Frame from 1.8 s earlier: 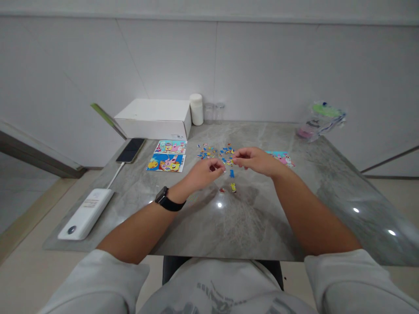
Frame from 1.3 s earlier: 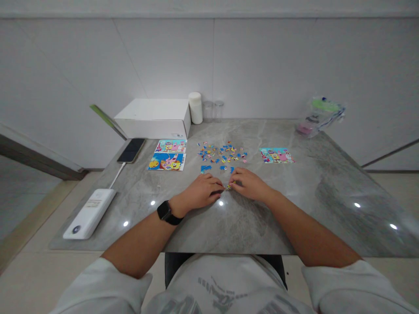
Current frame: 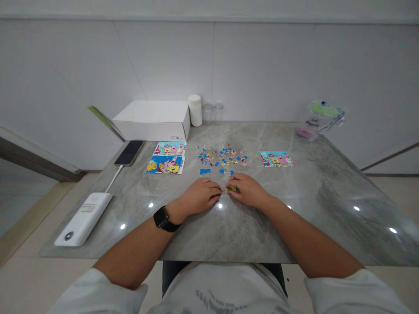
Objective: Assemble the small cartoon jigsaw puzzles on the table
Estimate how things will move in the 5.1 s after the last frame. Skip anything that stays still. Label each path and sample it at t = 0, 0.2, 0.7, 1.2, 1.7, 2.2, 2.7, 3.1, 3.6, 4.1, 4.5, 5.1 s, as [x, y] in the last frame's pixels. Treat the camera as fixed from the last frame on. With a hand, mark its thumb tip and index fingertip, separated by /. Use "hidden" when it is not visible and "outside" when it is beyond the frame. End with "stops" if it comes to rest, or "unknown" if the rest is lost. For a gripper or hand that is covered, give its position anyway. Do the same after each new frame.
pink puzzle piece: hidden hidden hidden hidden [203, 144] [204, 145] [213, 148] [217, 167] [220, 176] [224, 180] [225, 181] [222, 189]
left hand: [220, 198]/[224, 197] [219, 197]/[223, 196] [220, 190]/[221, 188] [201, 150]/[201, 143] [204, 146]/[202, 144] [204, 149]/[204, 148] [214, 150]/[212, 149] [217, 170]/[213, 170] [220, 176]/[218, 177] [223, 178]/[221, 182] [223, 181]/[220, 186] [220, 192]/[220, 190]
right hand: [229, 192]/[225, 190] [231, 186]/[225, 183] [240, 168]/[238, 165] [239, 167]/[237, 166] [242, 165]/[239, 164] [241, 166]/[238, 165] [240, 167]/[238, 165] [238, 170]/[236, 167] [227, 183]/[224, 182] [224, 182]/[226, 186] [227, 188]/[223, 181] [227, 190]/[224, 191]

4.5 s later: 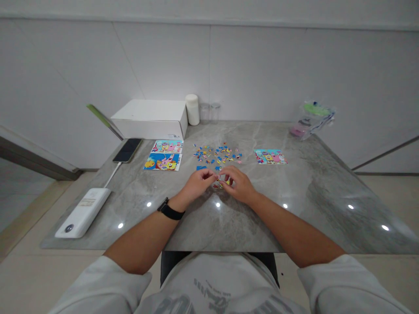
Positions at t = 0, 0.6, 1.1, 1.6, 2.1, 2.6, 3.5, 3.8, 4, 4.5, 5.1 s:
pink puzzle piece: [219, 177] [218, 185] stops
left hand: [218, 177]/[215, 181] [215, 187]/[215, 186] [212, 187]/[213, 187] [211, 186]/[212, 186] [211, 187]/[212, 187] [211, 187]/[212, 187] [204, 170]/[206, 172] [183, 152]/[185, 153] [183, 147]/[185, 148] [196, 152]/[196, 151] [198, 152]/[197, 150]
right hand: [221, 183]/[218, 177] [222, 186]/[219, 186] [218, 188]/[216, 190] [218, 189]/[216, 189] [220, 187]/[216, 188] [223, 186]/[221, 184] [237, 162]/[237, 162] stops

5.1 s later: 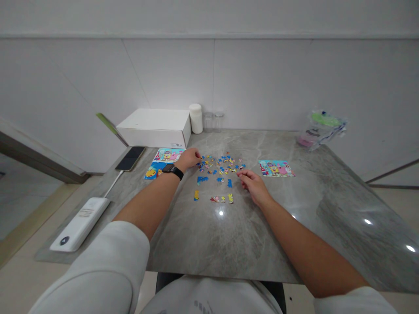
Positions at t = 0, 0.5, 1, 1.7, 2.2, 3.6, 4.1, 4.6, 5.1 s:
blue and yellow puzzle piece: [200, 161] [201, 169] [202, 183] [204, 186] [209, 193] [198, 197] stops
left hand: [200, 161]/[199, 160] [200, 170]/[198, 169] [203, 184]/[200, 184] [204, 183]/[204, 188] [209, 193]/[208, 197] [194, 198]/[199, 198] [194, 198]/[199, 196] [199, 199]/[200, 198] [199, 199]/[199, 198]
right hand: [239, 176]/[237, 176] [238, 177]/[236, 176] [214, 190]/[209, 182] [215, 192]/[212, 188] [213, 194]/[209, 190] [201, 201]/[201, 201] [214, 200]/[212, 196] [214, 202]/[214, 201] [212, 202]/[211, 201]

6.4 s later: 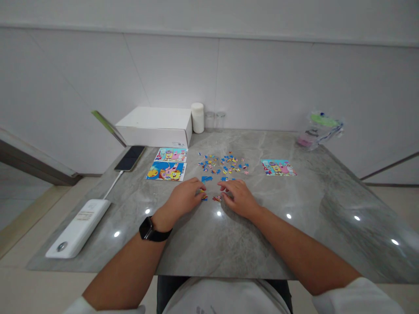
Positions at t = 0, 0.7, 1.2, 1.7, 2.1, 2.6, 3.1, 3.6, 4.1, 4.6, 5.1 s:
blue and pink puzzle piece: hidden hidden [209, 154] [205, 155] [207, 154] [223, 148] [213, 180] [207, 178] [210, 178] [219, 173] [228, 178]
left hand: [204, 193]/[206, 192] [199, 183]/[201, 177] [192, 180]/[195, 177] [192, 180]/[196, 176] [194, 181]/[197, 176] [200, 183]/[204, 178] [210, 184]/[209, 182] [206, 177]/[203, 181] [209, 179]/[205, 183] [218, 176]/[219, 174] [226, 187]/[228, 184]
right hand: [223, 195]/[216, 186] [238, 160]/[235, 159] [211, 154]/[210, 153] [207, 157]/[205, 156] [209, 156]/[206, 155] [224, 150]/[225, 148] [213, 179]/[216, 180] [212, 174]/[213, 171] [210, 178]/[211, 179] [237, 161]/[235, 160] [232, 174]/[231, 174]

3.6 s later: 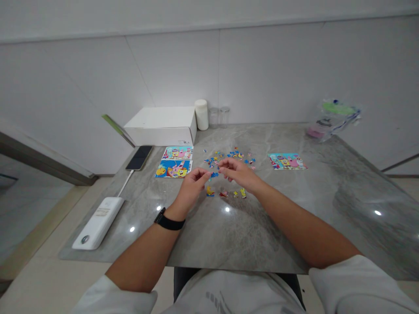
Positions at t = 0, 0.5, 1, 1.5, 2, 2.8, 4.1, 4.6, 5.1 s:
blue and pink puzzle piece: [213, 174] [216, 174] [225, 169] [234, 173] [235, 174] [235, 175] stops
left hand: [212, 173]/[209, 177] [214, 175]/[211, 179] [224, 171]/[225, 169] [232, 183]/[235, 179] [234, 185]/[234, 182] [234, 185]/[235, 180] stops
right hand: [218, 170]/[219, 167] [215, 174]/[217, 175] [242, 156]/[241, 155] [238, 169]/[237, 170] [236, 174]/[236, 174] [237, 173]/[235, 174] [242, 174]/[240, 174] stops

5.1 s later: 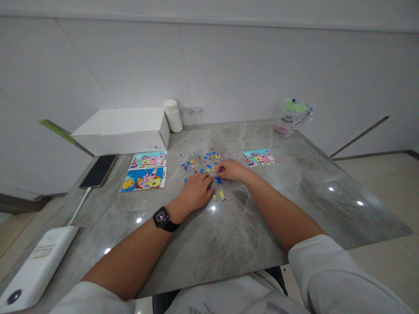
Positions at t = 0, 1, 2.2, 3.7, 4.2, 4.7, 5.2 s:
blue patterned puzzle piece: hidden hidden [183, 165] [184, 165] [188, 163] [194, 157] [198, 161]
left hand: [214, 189]/[214, 181] [213, 189]/[212, 187] [176, 158]/[180, 154] [179, 166]/[185, 166] [190, 166]/[188, 163] [193, 156]/[194, 155] [197, 160]/[195, 163]
right hand: [220, 176]/[218, 176] [222, 183]/[217, 176] [217, 157]/[210, 154] [218, 158]/[211, 155] [214, 161]/[209, 158] [202, 158]/[202, 158] [200, 162]/[201, 165]

